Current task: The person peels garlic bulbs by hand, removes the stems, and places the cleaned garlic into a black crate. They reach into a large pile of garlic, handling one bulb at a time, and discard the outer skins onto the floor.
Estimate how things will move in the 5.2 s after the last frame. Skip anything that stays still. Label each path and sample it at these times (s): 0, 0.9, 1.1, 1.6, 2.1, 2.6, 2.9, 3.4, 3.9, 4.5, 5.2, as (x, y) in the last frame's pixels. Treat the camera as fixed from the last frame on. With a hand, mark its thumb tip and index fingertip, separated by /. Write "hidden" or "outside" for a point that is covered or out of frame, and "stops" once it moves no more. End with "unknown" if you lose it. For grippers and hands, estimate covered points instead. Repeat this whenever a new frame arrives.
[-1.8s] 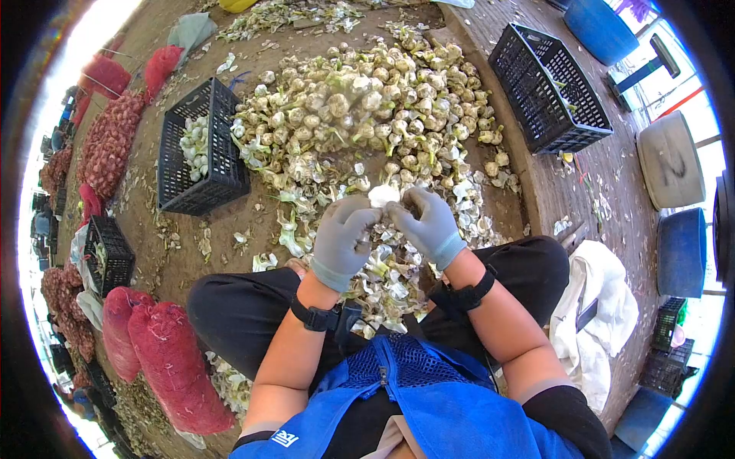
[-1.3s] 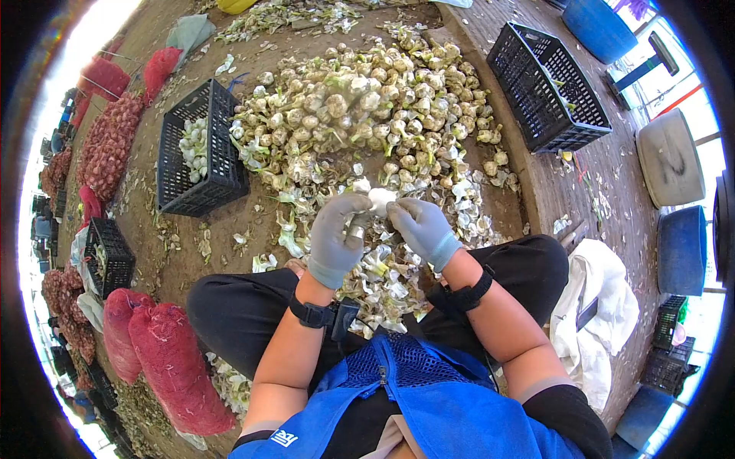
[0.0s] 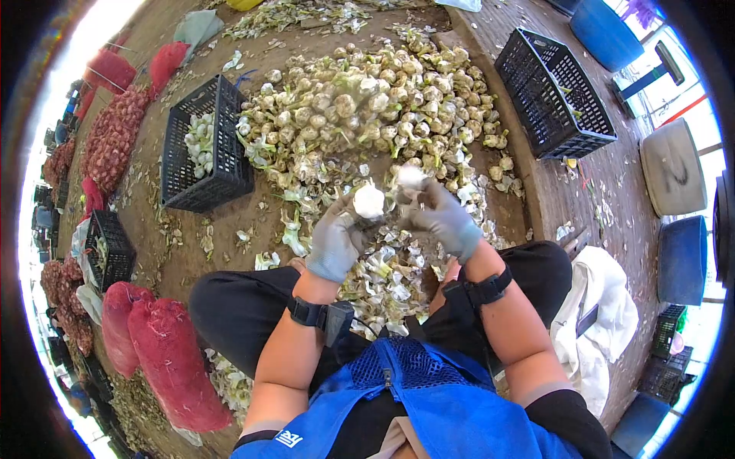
garlic bulb with short green stem: hidden hidden hidden (407, 174) (379, 175) (391, 213) (393, 226) (393, 224) (399, 213) (398, 231) (388, 295)
left hand: (355, 206)/(360, 192) (374, 242)/(376, 222) (376, 240)/(379, 223) (377, 251)/(380, 233) (368, 197)/(354, 180) (352, 202)/(354, 185) (373, 215)/(372, 189) (368, 223)/(369, 198) (375, 216)/(371, 194) (373, 231)/(372, 217) (345, 219)/(343, 200)
right hand: (408, 212)/(408, 187) (448, 172)/(450, 168) (422, 158)/(420, 153) (403, 190)/(410, 172) (397, 168)/(384, 160) (386, 225)/(395, 190) (381, 238)/(393, 206) (380, 245)/(391, 203) (392, 229)/(402, 194) (405, 208)/(377, 218) (393, 285)/(381, 304)

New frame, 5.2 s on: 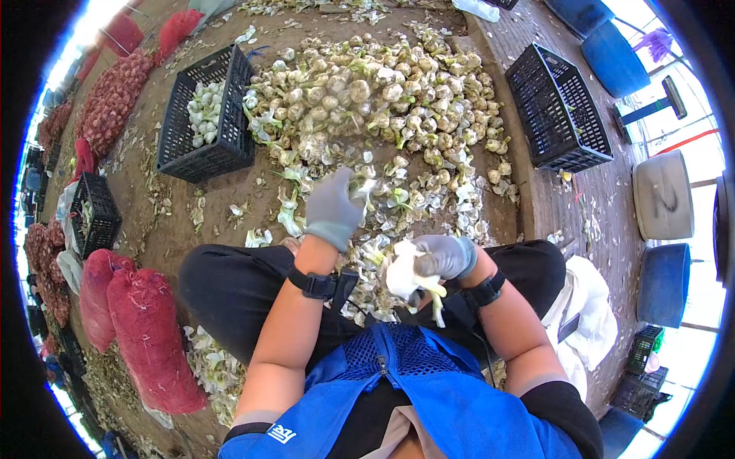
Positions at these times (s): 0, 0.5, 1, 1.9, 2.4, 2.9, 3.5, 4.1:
garlic bulb with short green stem: (403, 273) (408, 185) (403, 183) (402, 191) (396, 180) (416, 194) (204, 68) hidden
left hand: (359, 197)/(359, 177) (397, 198)/(394, 190) (375, 183)/(382, 179) (389, 201)/(381, 199) (365, 186)/(375, 184) (394, 201)/(402, 198) (215, 99)/(206, 95) (367, 183)/(360, 176)
right hand: (412, 262)/(394, 282) (424, 193)/(416, 213) (447, 175)/(424, 194) (419, 208)/(432, 195) (454, 175)/(462, 174) (445, 176)/(428, 172) (376, 252)/(381, 252) (378, 261)/(386, 267)

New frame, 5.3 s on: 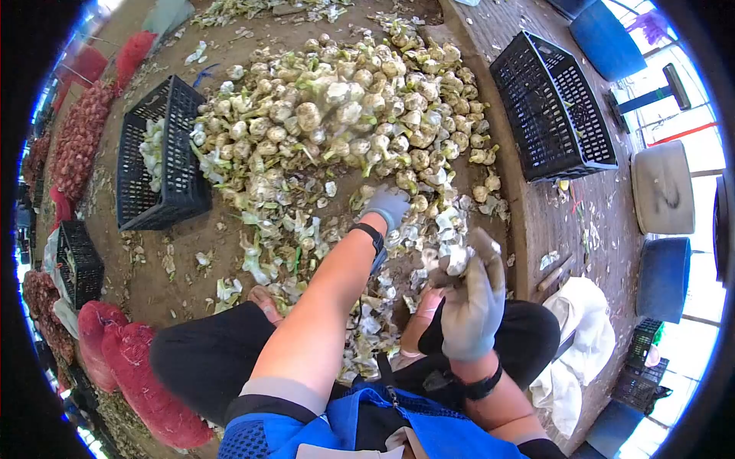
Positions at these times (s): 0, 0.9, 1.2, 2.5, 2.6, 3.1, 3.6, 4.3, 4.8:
garlic bulb with pale stem: (388, 190) (383, 267) (369, 269) (362, 328) (358, 351) (367, 284) (332, 279) (345, 297) (122, 126)
left hand: (399, 216)/(407, 201) (382, 257)/(403, 207) (345, 264)/(338, 228) (299, 295)/(313, 287) (285, 274)/(293, 260) (342, 320)/(352, 300) (295, 287)/(302, 279) (313, 298)/(343, 292) (112, 158)/(114, 142)
right hand: (478, 260)/(474, 234) (407, 251)/(370, 249) (371, 278)/(374, 241) (378, 311)/(335, 280) (380, 332)/(322, 289) (387, 263)/(386, 234) (350, 306)/(367, 260) (347, 318)/(356, 293) (481, 261)/(475, 242)

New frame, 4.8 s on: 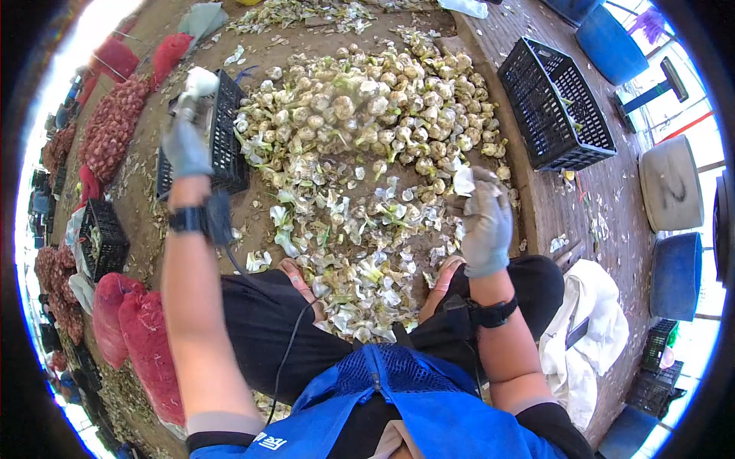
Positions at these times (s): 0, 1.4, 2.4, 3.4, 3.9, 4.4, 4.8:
garlic bulb with long green stem: hidden (385, 202) (382, 213) (390, 234) (390, 218) (332, 180) (157, 103)
left hand: (191, 104)/(191, 95) (345, 174)/(371, 176) (350, 221)/(353, 200) (351, 232)/(361, 218) (371, 245)/(377, 208) (298, 183)/(308, 172) (171, 131)/(167, 129)
right hand: (481, 182)/(476, 171) (373, 222)/(393, 187) (405, 204)/(376, 195) (404, 196)/(374, 199) (404, 196)/(393, 190) (382, 242)/(382, 218) (366, 285)/(367, 266)

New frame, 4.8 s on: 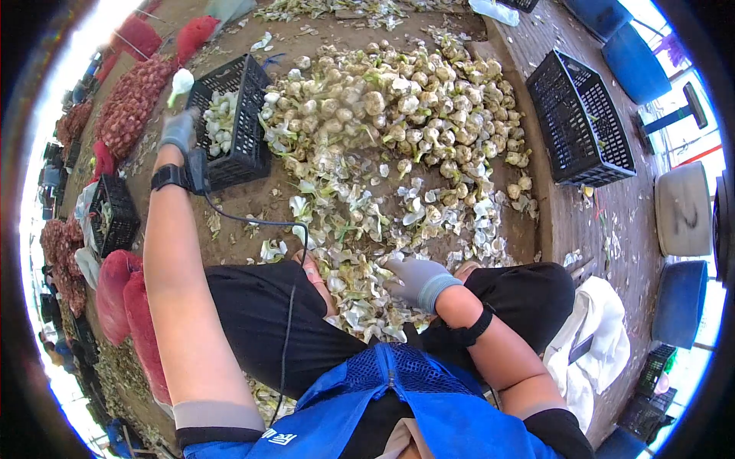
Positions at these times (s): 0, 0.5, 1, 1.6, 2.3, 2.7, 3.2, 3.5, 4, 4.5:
garlic bulb with long pale stem: hidden hidden (399, 195) (455, 216) (424, 228) (425, 227) (431, 218) (436, 248) (434, 227) (416, 218)
left hand: (195, 111)/(191, 109) (427, 214)/(437, 205) (396, 206)/(400, 179) (348, 205)/(361, 176) (402, 216)/(407, 198) (401, 220)/(405, 200) (411, 247)/(420, 228) (385, 215)/(393, 207) (423, 253)/(431, 221) (398, 219)/(399, 204)
right hand: (388, 285)/(389, 265) (397, 273)/(401, 258) (415, 263)/(423, 250) (457, 212)/(445, 198) (415, 244)/(431, 217) (418, 238)/(428, 227) (448, 215)/(432, 199) (456, 211)/(419, 204) (451, 202)/(442, 191) (464, 209)/(453, 194)

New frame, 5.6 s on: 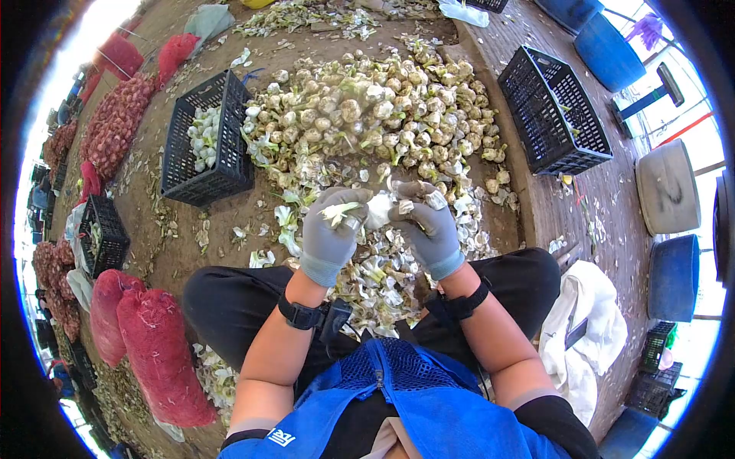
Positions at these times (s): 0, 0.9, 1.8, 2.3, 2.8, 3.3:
garlic bulb with long pale stem: (380, 210) (382, 204) (209, 98) hidden hidden hidden
small unpeeled garlic bulb: (384, 171) (384, 171) (384, 171) (384, 171) (363, 178) (377, 200)
left hand: (360, 208)/(365, 198) (352, 209)/(368, 204) (201, 115)/(204, 111) (357, 223)/(368, 214) (365, 189)/(366, 177) (356, 202)/(353, 183)
right hand: (398, 223)/(395, 211) (416, 208)/(419, 202) (467, 184)/(464, 176) (456, 194)/(453, 184) (393, 205)/(401, 184) (365, 223)/(377, 184)

